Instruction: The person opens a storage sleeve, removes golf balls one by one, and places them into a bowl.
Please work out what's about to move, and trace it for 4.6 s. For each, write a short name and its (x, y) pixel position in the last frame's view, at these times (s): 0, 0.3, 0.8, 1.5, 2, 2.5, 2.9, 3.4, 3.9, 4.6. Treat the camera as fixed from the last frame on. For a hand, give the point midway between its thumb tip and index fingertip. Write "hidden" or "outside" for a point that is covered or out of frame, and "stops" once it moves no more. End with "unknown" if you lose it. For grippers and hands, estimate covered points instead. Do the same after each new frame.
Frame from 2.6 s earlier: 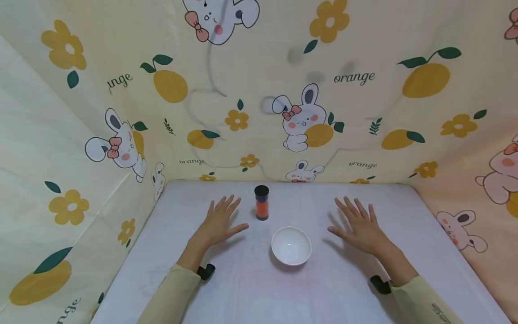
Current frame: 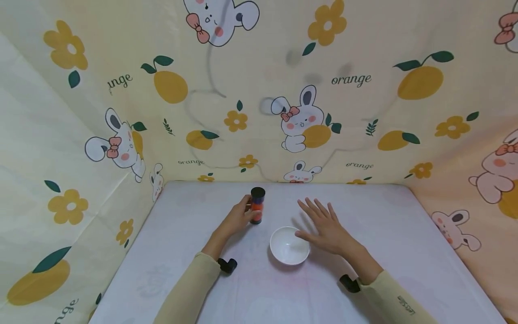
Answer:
clear plastic tube: (257, 208) (255, 208) (256, 210) (259, 214) (260, 217) (260, 216) (262, 217) stops
black tube cap: (258, 193) (259, 193) (268, 203) (275, 210) (279, 213) (279, 212) (281, 212) stops
blue golf ball: (257, 200) (257, 200) (263, 206) (268, 211) (271, 215) (271, 214) (273, 214) stops
orange golf ball: (257, 208) (254, 208) (254, 211) (256, 215) (258, 217) (258, 216) (260, 217) stops
orange golf ball: (257, 217) (252, 217) (247, 216) (246, 219) (247, 219) stops
left hand: (264, 204) (262, 205) (263, 212) (267, 216) (269, 217) (270, 218) stops

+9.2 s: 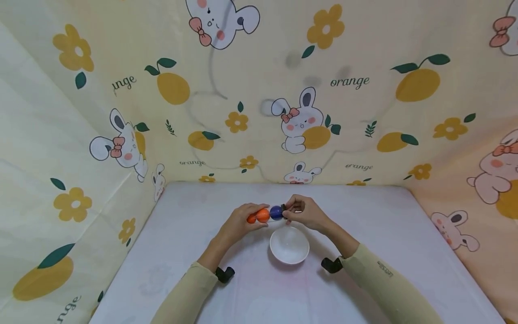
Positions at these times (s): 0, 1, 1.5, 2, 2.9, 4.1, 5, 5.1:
clear plastic tube: (265, 215) (260, 213) (261, 213) (261, 215) (262, 216) (261, 220) (264, 225) (264, 225)
black tube cap: (284, 211) (285, 209) (295, 211) (303, 212) (309, 218) stops
blue golf ball: (276, 212) (271, 211) (273, 211) (272, 212) (272, 214) (273, 218) (276, 225) (276, 226)
orange golf ball: (263, 215) (257, 214) (259, 214) (259, 216) (260, 217) (259, 220) (261, 225) (261, 225)
left hand: (273, 216) (268, 215) (269, 216) (269, 216) (269, 218) (269, 221) (271, 227) (271, 227)
right hand: (290, 212) (289, 209) (300, 211) (307, 211) (314, 218) (295, 220) (288, 225) (288, 226)

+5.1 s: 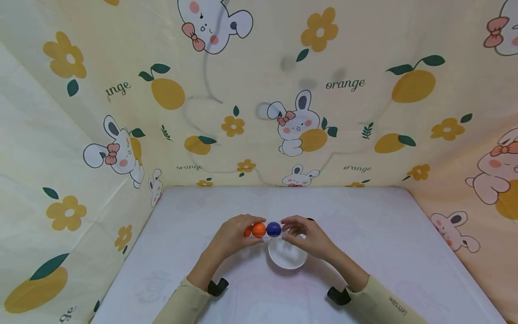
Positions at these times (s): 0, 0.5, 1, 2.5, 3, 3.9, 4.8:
blue golf ball: (274, 229) (275, 231) (274, 232) (285, 231) (293, 236) (285, 257) (285, 257)
orange golf ball: (259, 229) (259, 231) (260, 231) (269, 231) (268, 230) (271, 233) (274, 234)
orange golf ball: (248, 231) (248, 233) (249, 233) (255, 231) (254, 231) (256, 234) (259, 234)
right hand: (286, 230) (287, 233) (287, 233) (289, 233) (295, 238) (294, 239) (289, 237)

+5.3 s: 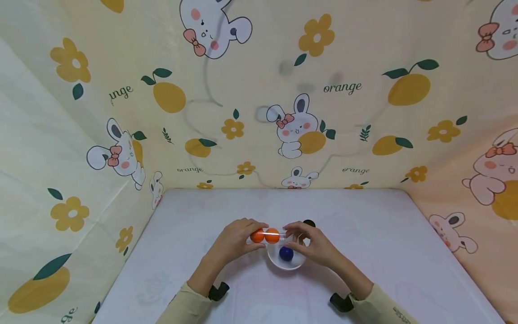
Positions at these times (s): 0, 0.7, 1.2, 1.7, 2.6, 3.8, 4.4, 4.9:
orange golf ball: (272, 236) (278, 237) (282, 236) (284, 235) (289, 235) (291, 259) stops
orange golf ball: (257, 236) (263, 236) (267, 236) (269, 235) stops

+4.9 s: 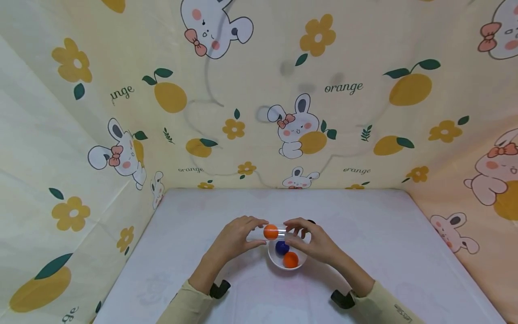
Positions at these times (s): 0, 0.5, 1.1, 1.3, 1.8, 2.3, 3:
orange golf ball: (271, 232) (270, 232) (277, 233) (280, 234) (286, 234) (288, 234) (296, 235)
right hand: (289, 233) (288, 234) (288, 235) (289, 235) (290, 235) (292, 235) (299, 236)

